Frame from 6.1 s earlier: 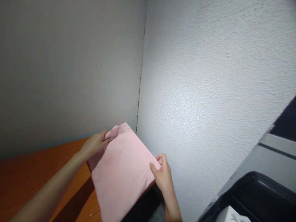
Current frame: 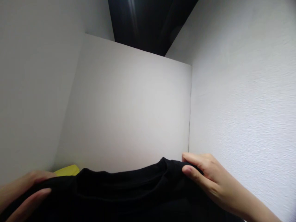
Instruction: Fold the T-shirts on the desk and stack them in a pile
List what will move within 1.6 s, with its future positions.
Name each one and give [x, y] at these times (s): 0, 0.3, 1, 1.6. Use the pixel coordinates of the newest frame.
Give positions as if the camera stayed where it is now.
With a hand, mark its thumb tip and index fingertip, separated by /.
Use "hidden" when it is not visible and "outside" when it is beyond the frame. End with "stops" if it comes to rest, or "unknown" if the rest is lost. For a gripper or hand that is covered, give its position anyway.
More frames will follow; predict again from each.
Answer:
black T-shirt with heart print: [127, 200] [124, 211] outside hidden
right hand: [178, 168]/[191, 177] [148, 169]/[154, 175] [127, 215]/[131, 201] unknown

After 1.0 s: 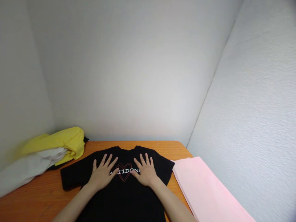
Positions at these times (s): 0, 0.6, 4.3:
black T-shirt with heart print: [123, 188] hidden [116, 214]

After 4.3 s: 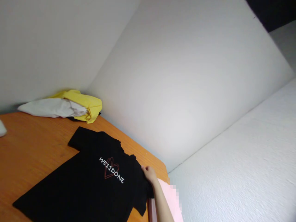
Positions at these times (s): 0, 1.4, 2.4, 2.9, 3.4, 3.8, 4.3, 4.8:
black T-shirt with heart print: [90, 185] [85, 184] [82, 185] [84, 183] [97, 187] [98, 180] [105, 177] [105, 175]
right hand: [143, 166]/[144, 172] [110, 137]/[114, 139] [91, 130]/[89, 134] [106, 152]/[116, 145] [107, 156]/[117, 146] [93, 161]/[106, 150] outside/[77, 179] [70, 203]/[81, 177]

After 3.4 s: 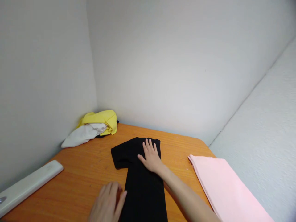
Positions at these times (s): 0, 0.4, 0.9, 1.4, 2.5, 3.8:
black T-shirt with heart print: [143, 182] [140, 177] [145, 173] [144, 171] [141, 180] [145, 163]
right hand: [139, 155]/[144, 143] [130, 164]/[136, 150] outside/[123, 183] [127, 202]/[125, 180] [129, 165]/[136, 150] [129, 196]/[135, 169]

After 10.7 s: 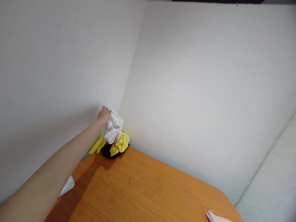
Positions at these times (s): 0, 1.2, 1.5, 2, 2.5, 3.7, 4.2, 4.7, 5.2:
white T-shirt: [112, 128] outside outside outside outside hidden outside [179, 203] [161, 192]

